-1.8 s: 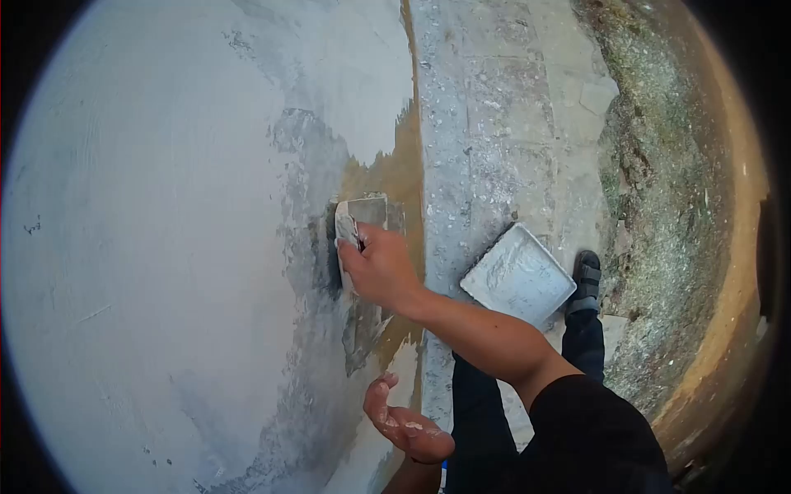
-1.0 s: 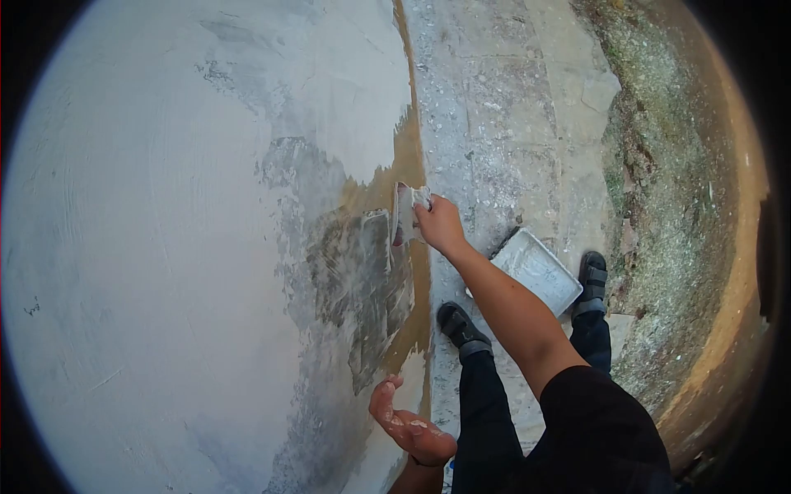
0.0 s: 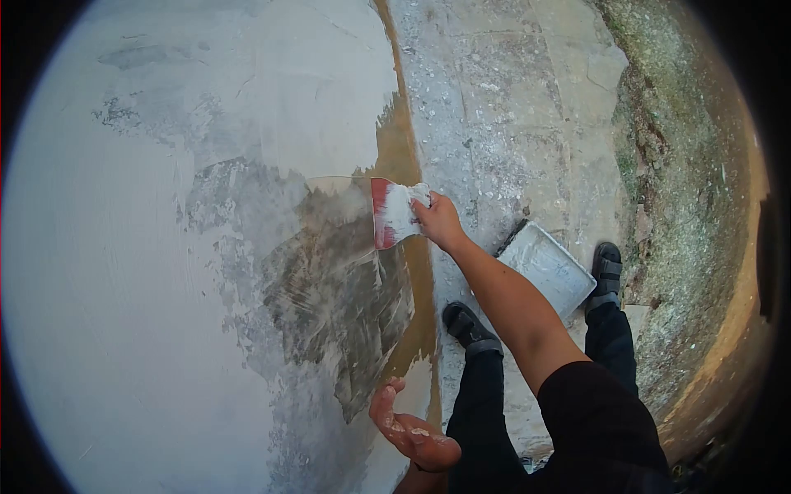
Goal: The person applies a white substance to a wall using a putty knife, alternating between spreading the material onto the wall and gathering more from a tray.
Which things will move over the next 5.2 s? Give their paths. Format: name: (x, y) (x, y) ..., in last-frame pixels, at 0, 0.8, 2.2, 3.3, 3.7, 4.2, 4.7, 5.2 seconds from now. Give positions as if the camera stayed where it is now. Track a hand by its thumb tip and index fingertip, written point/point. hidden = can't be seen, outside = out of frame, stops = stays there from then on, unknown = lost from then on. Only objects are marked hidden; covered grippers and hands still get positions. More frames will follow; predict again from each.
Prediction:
red plastic putty knife: (397, 212) (342, 213) (530, 272) (512, 274) (514, 283) (508, 270) (494, 289) (509, 299)
left hand: (417, 429)/(385, 386) (415, 409)/(392, 372) (497, 302)/(489, 288) (479, 291)/(472, 281) (482, 291)/(475, 281) (471, 292)/(465, 282) (461, 293)/(455, 285) (462, 294)/(459, 285)
right hand: (411, 202)/(408, 202) (360, 192)/(351, 193) (538, 269)/(539, 273) (524, 278)/(523, 276) (516, 301)/(517, 298) (514, 272)/(516, 271) (499, 297)/(501, 297) (512, 293)/(516, 293)

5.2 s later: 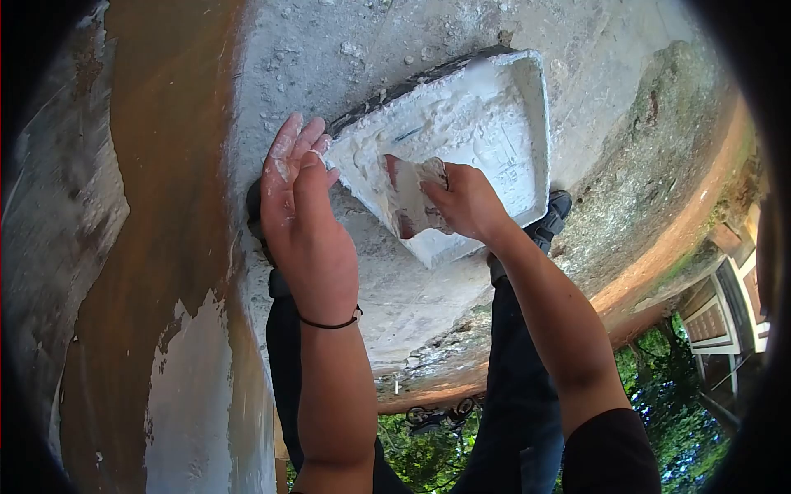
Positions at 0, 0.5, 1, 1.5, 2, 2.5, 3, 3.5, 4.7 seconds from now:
red plastic putty knife: (414, 195) (417, 216) (445, 203) (465, 238) outside hidden hidden hidden hidden
right hand: (427, 184)/(432, 185) (424, 199)/(425, 199) (461, 206)/(453, 198) (512, 274)/(504, 252) outside unknown

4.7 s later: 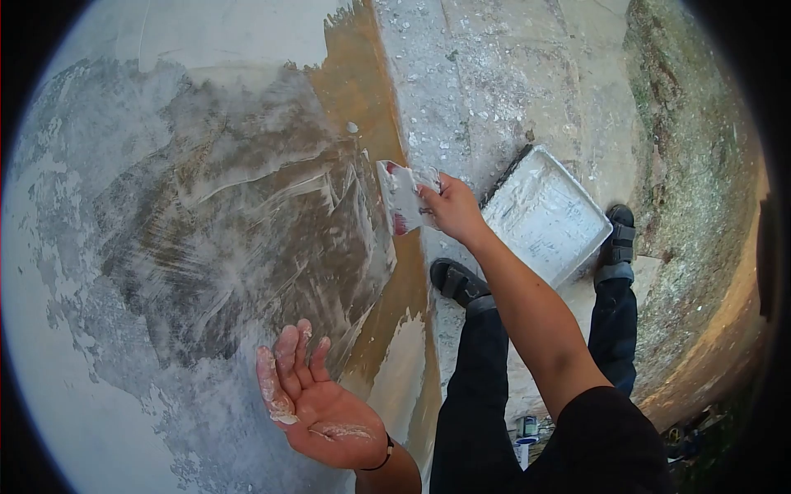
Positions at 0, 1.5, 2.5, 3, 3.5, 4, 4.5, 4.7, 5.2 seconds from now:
red plastic putty knife: (404, 198) (386, 307) (392, 301) (402, 223) (384, 304) (375, 258) (388, 252) (416, 228) (368, 304)
right hand: (414, 193)/(407, 192) (414, 312)/(414, 303) (422, 314)/(412, 306) (408, 232)/(414, 232) (407, 301)/(404, 298) (372, 274)/(382, 279) (406, 239)/(397, 238) (426, 225)/(424, 229) (389, 305)/(386, 299)

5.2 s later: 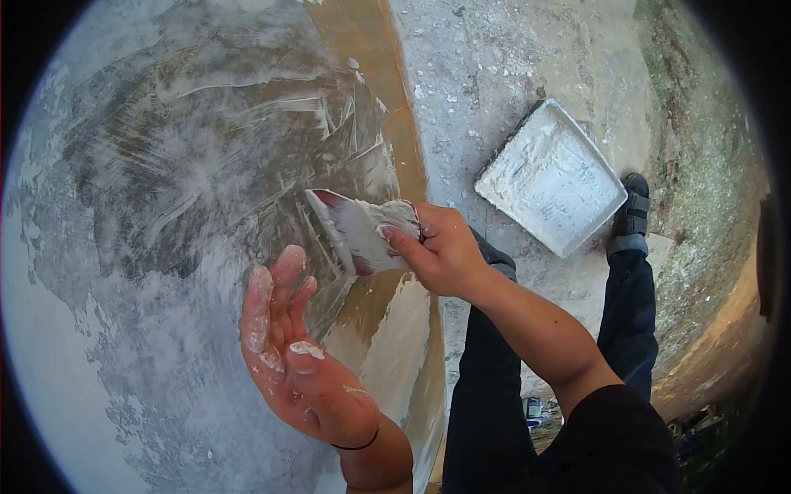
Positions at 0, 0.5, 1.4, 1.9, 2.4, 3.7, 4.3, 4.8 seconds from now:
red plastic putty knife: (362, 231) (452, 199) (380, 191) (389, 146) (370, 176) (424, 125) (339, 126) (389, 118)
left hand: (283, 349)/(246, 266) (353, 424)/(340, 365) (395, 344)/(374, 286) (412, 336)/(386, 279) (424, 321)/(386, 252) (404, 257)/(316, 164) (439, 248)/(302, 120) (424, 200)/(350, 117)
right hand: (387, 232)/(384, 228) (459, 191)/(457, 195) (401, 177)/(392, 179) (365, 176)/(363, 171) (391, 163)/(381, 165) (432, 124)/(432, 130) (368, 143)/(361, 143) (390, 139)/(393, 145)

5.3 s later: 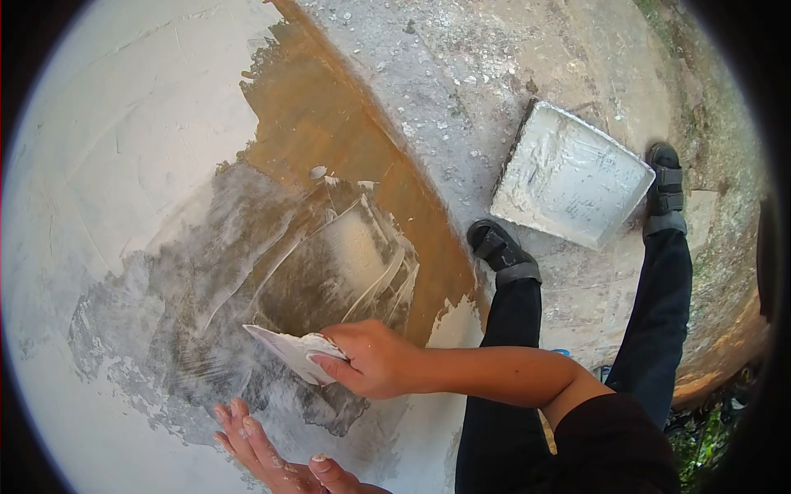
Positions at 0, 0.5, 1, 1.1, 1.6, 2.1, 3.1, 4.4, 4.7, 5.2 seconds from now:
red plastic putty knife: (299, 352) (343, 199) (292, 328) (389, 287) (567, 163) (542, 171) (554, 156) (537, 189) (553, 186) (556, 185)
left hand: (311, 457)/(244, 429) (310, 401)/(256, 359) (298, 468)/(227, 419) (357, 435)/(287, 381) (547, 269)/(528, 242) (545, 274)/(527, 250) (532, 288)/(512, 261) unknown
right hand: (320, 361)/(323, 353) (354, 223)/(359, 217) (309, 333)/(310, 322) (407, 286)/(401, 276) (573, 163)/(576, 164) (548, 171)/(552, 172) (557, 156)/(560, 150) (543, 189)/(541, 188) (561, 190)/(560, 188) (563, 184)/(562, 179)

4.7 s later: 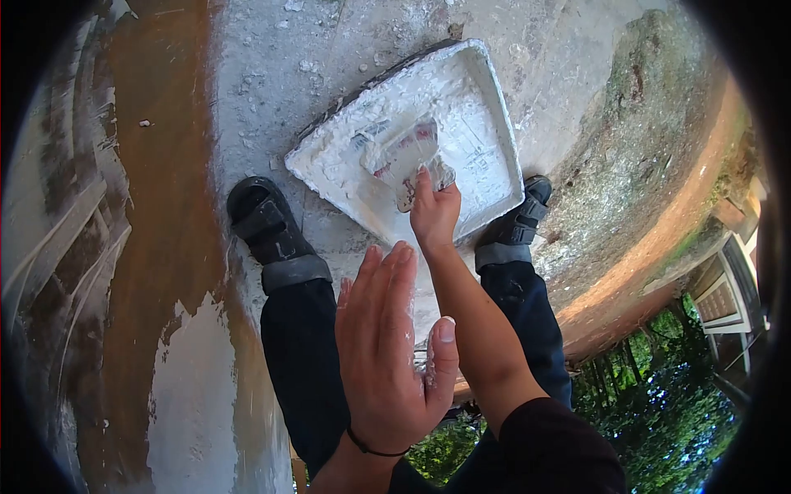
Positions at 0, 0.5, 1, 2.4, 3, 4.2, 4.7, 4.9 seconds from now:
red plastic putty knife: (409, 158) (427, 157) (391, 183) (370, 165) (351, 168) (389, 186) (377, 175) (373, 157)
left hand: (434, 323)/(404, 258) (449, 345)/(426, 298) (383, 332)/(355, 304) (359, 275)/(337, 248) (383, 273)/(360, 243) (353, 268)/(335, 248) (358, 266)/(340, 246) (367, 263)/(347, 243)
right hand: (422, 169)/(418, 166) (442, 158)/(437, 153) (403, 190)/(402, 184) (403, 183)/(396, 176) (382, 168)/(378, 163) (397, 214)/(403, 209) (389, 202)/(387, 196) (393, 177)/(390, 169)

